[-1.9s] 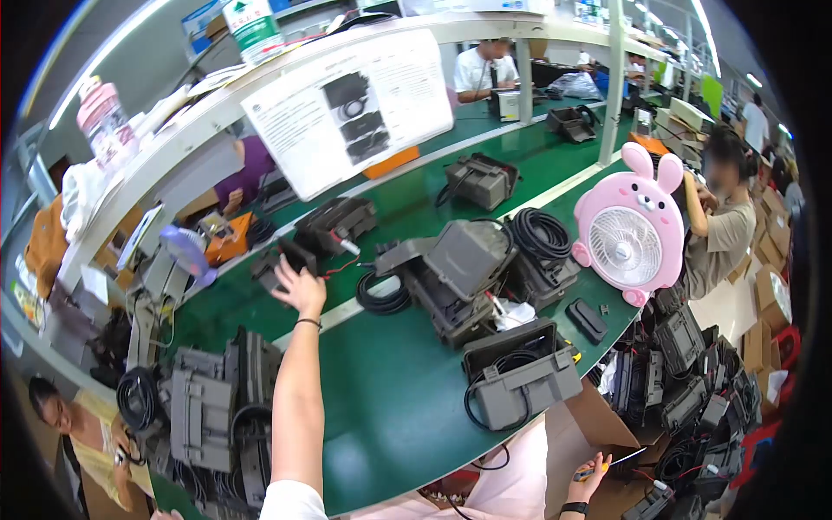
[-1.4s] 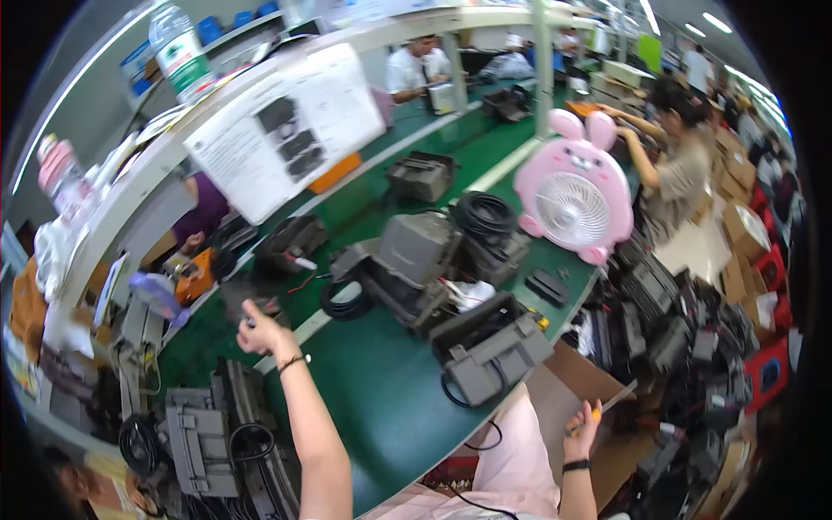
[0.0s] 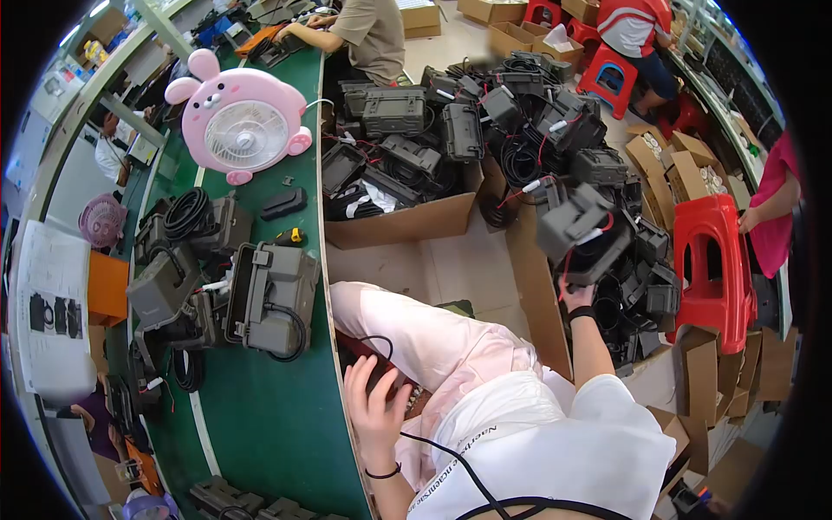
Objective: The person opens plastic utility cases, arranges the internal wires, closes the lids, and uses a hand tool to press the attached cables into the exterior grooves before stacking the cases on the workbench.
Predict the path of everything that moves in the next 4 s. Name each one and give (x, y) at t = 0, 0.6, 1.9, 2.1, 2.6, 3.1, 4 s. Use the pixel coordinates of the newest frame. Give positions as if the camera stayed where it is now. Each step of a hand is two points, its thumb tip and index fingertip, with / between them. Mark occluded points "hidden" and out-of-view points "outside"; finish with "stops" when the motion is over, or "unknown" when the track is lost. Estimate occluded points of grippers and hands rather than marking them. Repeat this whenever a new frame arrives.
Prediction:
gray utility case with cable: (127, 409) (127, 409) (127, 409) (127, 409) (124, 404) (146, 442) (158, 454)
left hand: (403, 384)/(392, 372) (268, 423)/(265, 421) (186, 405)/(174, 412) (170, 402)/(158, 418) (167, 398)/(159, 407) (181, 427)/(184, 435) (203, 434)/(202, 442)
right hand: (584, 270)/(575, 266) (589, 231)/(583, 236) (297, 386)/(291, 381) (301, 386)/(296, 380) (300, 390)/(295, 384) stops

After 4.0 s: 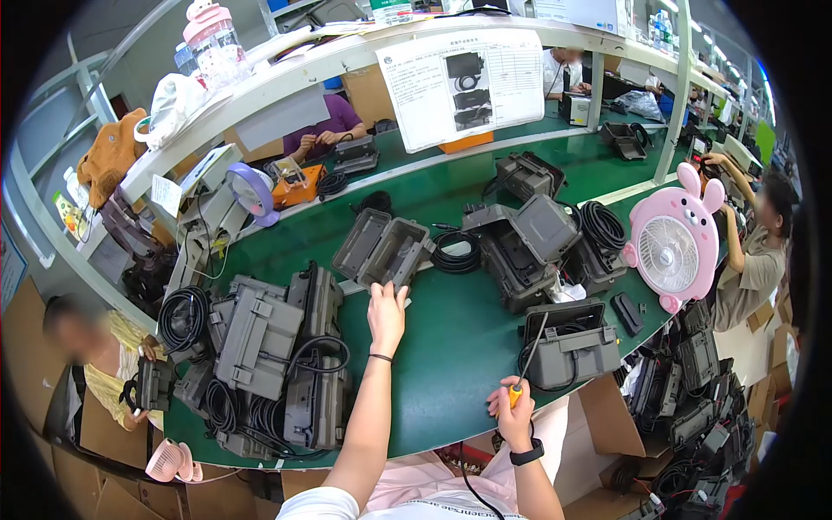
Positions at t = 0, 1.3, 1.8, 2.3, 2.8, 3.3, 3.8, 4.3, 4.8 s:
gray utility case with cable: (383, 251) (444, 357) stops
left hand: (405, 288)/(391, 285) (430, 424)/(427, 406) (415, 410)/(415, 392) (379, 406)/(383, 364) (410, 370)/(408, 357) (416, 363)/(407, 363) (437, 380)/(437, 360) (283, 472)/(361, 498) (298, 501)/outside

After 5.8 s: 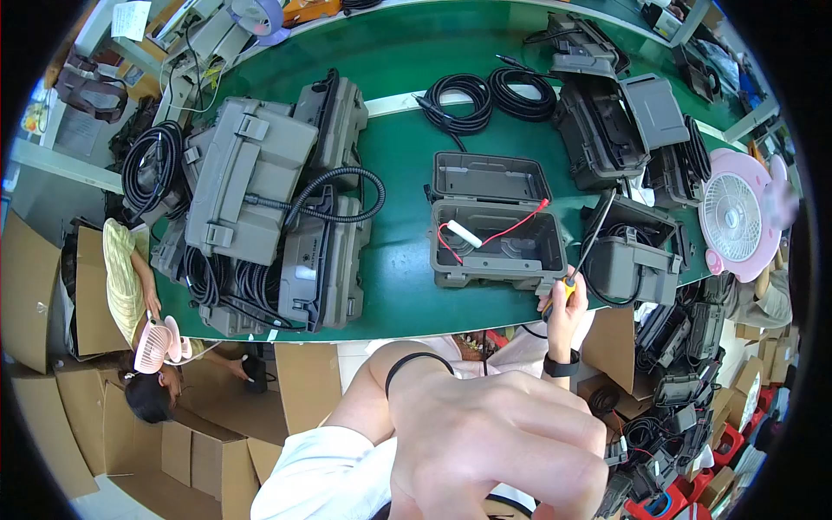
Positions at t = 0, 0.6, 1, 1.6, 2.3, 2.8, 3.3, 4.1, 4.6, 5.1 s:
yellow-handled screwdriver: (573, 274) (573, 274) (573, 275) (573, 275) (595, 278) (572, 235) (606, 217) (605, 253) (583, 242) (585, 248)
gray utility case with cable: (494, 222) (494, 222) (494, 222) (494, 222) (505, 262) (480, 223) (492, 247) (502, 231) (503, 223) (507, 223)
left hand: outside outside outside (541, 422)/(565, 361) (439, 321)/(456, 302) (443, 304)/(445, 276) (439, 326)/(454, 303) (464, 268)/(413, 227) (463, 236)/(449, 213) (474, 225)/(467, 206)

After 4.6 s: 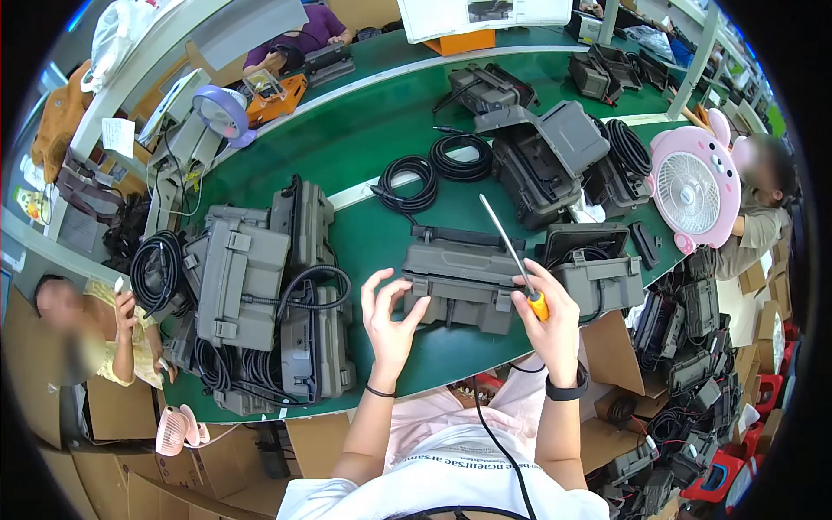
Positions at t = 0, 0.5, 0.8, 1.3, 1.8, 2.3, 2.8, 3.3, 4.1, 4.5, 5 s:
yellow-handled screwdriver: (525, 279) (529, 284) (527, 286) (528, 281) (529, 284) (534, 255) (471, 218) (481, 214) (524, 318) (532, 319) (545, 328)
gray utility case with cable: (460, 281) (466, 279) (467, 281) (470, 276) (474, 270) (477, 272) (462, 265) (460, 259) (475, 252) (470, 244) (478, 251)
left hand: (425, 301)/(408, 284) (427, 291)/(418, 276) (412, 292)/(414, 290) (458, 244)/(453, 248) (462, 243)/(453, 242) (461, 245)/(455, 244) (453, 224)/(450, 229) (444, 210)/(438, 222) (472, 261)/(475, 209) (475, 235)/(466, 197) (480, 239)/(466, 202)
right hand: (515, 295)/(525, 280) (515, 297)/(525, 287) (515, 297)/(524, 288) (513, 290)/(518, 280) (504, 292)/(510, 276) (512, 264)/(518, 260) (485, 232)/(486, 217) (486, 225)/(495, 217) (512, 351)/(521, 319) (543, 352)/(548, 330) (549, 364)/(552, 350)

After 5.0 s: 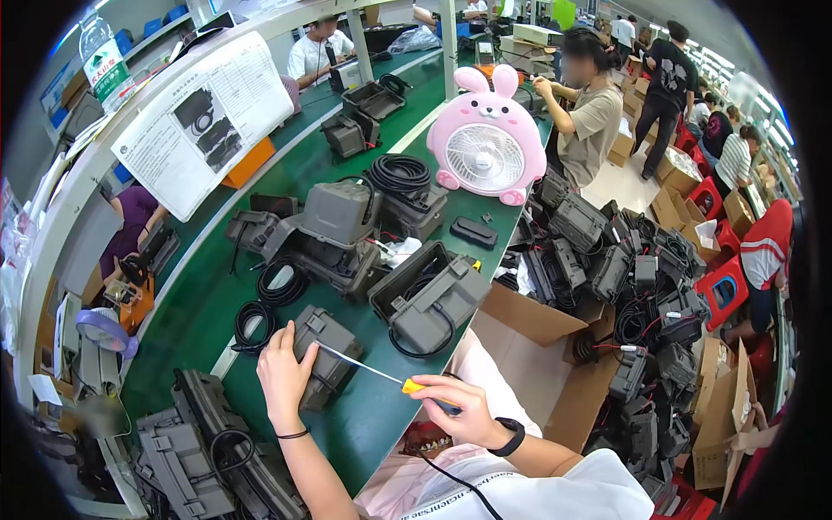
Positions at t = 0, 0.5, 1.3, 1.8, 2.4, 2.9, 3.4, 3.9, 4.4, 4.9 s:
yellow-handled screwdriver: (398, 381) (382, 385) (370, 392) (377, 401) (368, 405) (370, 400) (421, 375) (404, 359) (377, 358) (357, 371)
gray utility case with cable: (318, 355) (313, 352) (315, 354) (313, 353) (314, 352) (311, 352) (307, 338) (335, 376) (308, 440) hidden
left hand: (314, 345)/(289, 323) (285, 333)/(281, 320) (288, 337)/(284, 325) (288, 339)/(277, 329) (288, 338)/(278, 327) (300, 340)/(274, 331) (291, 334)/(282, 329) (326, 393)/(293, 372) (276, 489)/(280, 461) unknown
right hand: (426, 402)/(415, 394) (410, 405)/(401, 402) (395, 414)/(382, 410) (399, 420)/(387, 413) (395, 427)/(376, 419) (396, 408)/(383, 406) (428, 404)/(420, 407) (412, 385)/(402, 386) (390, 384)/(381, 383) (373, 393)/(364, 394)

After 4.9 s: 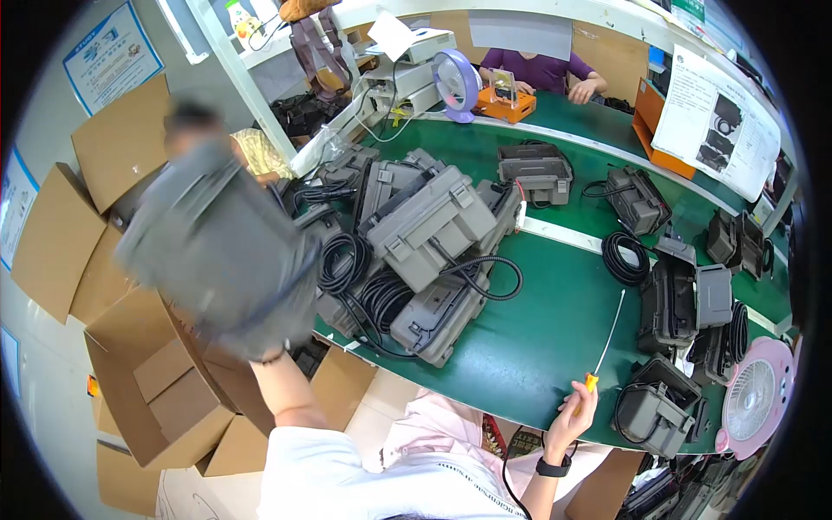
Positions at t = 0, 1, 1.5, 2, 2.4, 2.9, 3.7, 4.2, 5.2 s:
yellow-handled screwdriver: (595, 372) (594, 370) (592, 371) (593, 373) (591, 368) (595, 373) (605, 406) (613, 377) (614, 384)
gray utility case with cable: (221, 247) (347, 170) (363, 171) stops
gray utility case with cable: (534, 173) (534, 173) (534, 173) (534, 173) (531, 167) (627, 182) (572, 326) (564, 352) (582, 350)
left hand: (239, 242)/(254, 233) (334, 142)/(324, 146) (435, 86)/(438, 70) (594, 178)/(589, 159) (546, 192)/(544, 176) (624, 130)/(598, 122) (539, 388)/(572, 348) (497, 389)/(531, 391) (533, 384)/(555, 345)
right hand: (577, 392)/(574, 385) (576, 393)/(574, 385) (578, 392)/(574, 385) (575, 397)/(575, 390) (575, 393)/(577, 384) (577, 396)/(576, 390) (584, 415)/(602, 407) (581, 392)/(606, 374) (582, 401)/(606, 379)

